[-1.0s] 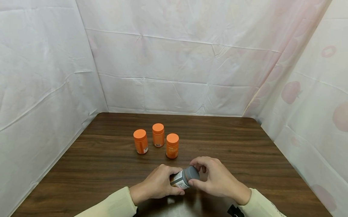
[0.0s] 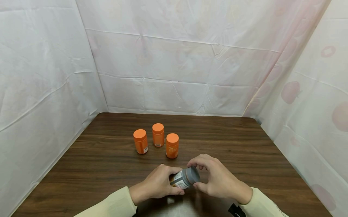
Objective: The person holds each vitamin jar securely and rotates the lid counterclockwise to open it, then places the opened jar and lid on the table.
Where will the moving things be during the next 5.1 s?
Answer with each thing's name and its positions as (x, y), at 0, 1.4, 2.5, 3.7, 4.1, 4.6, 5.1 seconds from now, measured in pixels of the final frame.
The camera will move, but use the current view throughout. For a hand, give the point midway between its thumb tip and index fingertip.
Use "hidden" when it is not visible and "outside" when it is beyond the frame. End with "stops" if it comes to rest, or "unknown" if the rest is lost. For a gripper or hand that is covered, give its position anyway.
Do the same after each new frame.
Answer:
gray vitamin jar: (179, 180) (181, 179) (181, 179) (180, 178) (179, 178) (177, 176) (173, 174)
gray lid with orange interior: (192, 175) (199, 172) (202, 172) (206, 168) (206, 167) (207, 164) (211, 158)
left hand: (186, 187) (185, 187) (185, 188) (184, 186) (183, 185) (181, 183) (178, 180)
right hand: (190, 178) (199, 176) (202, 176) (205, 171) (206, 170) (208, 167) (212, 162)

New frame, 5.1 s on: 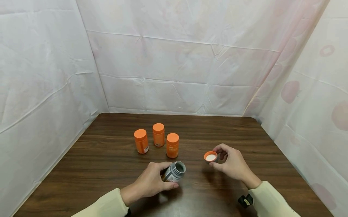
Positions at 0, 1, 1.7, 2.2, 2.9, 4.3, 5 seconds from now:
gray vitamin jar: (173, 173) (168, 171) (166, 169) (166, 169) (160, 165) (145, 159) (134, 155)
gray lid with orange interior: (210, 157) (216, 152) stops
left hand: (178, 179) (173, 177) (170, 176) (170, 176) (164, 170) (147, 162) (135, 155)
right hand: (211, 161) (217, 154) (217, 154) (218, 157) (218, 155) (205, 157) (200, 162)

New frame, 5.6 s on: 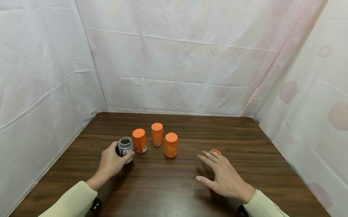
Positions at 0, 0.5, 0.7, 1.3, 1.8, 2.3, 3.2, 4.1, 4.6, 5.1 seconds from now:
gray vitamin jar: (126, 149) (120, 145) (119, 145) stops
left hand: (125, 148) (119, 145) (117, 144) (115, 144) (118, 133) (126, 131) (136, 135) (138, 138) stops

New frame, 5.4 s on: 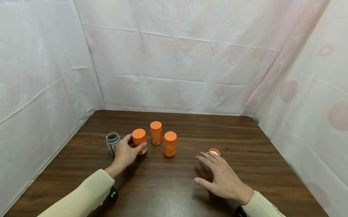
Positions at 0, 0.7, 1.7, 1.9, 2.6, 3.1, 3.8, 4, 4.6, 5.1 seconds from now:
orange vitamin jar: (140, 142) (143, 146) (150, 154) (152, 156) (159, 162) (163, 165) (169, 169) (171, 170) (177, 172) (179, 174)
left hand: (139, 140) (144, 144) (152, 153) (154, 156) (162, 163) (166, 167) (172, 172) (174, 173) (179, 176) (182, 178)

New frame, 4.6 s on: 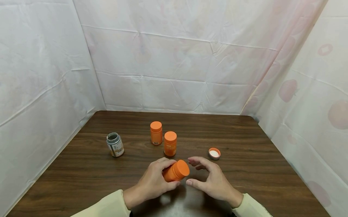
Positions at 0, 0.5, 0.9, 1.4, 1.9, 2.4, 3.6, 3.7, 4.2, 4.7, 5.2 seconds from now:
left hand: (178, 176) (181, 178) (183, 179) (183, 180) (182, 181) (183, 183) stops

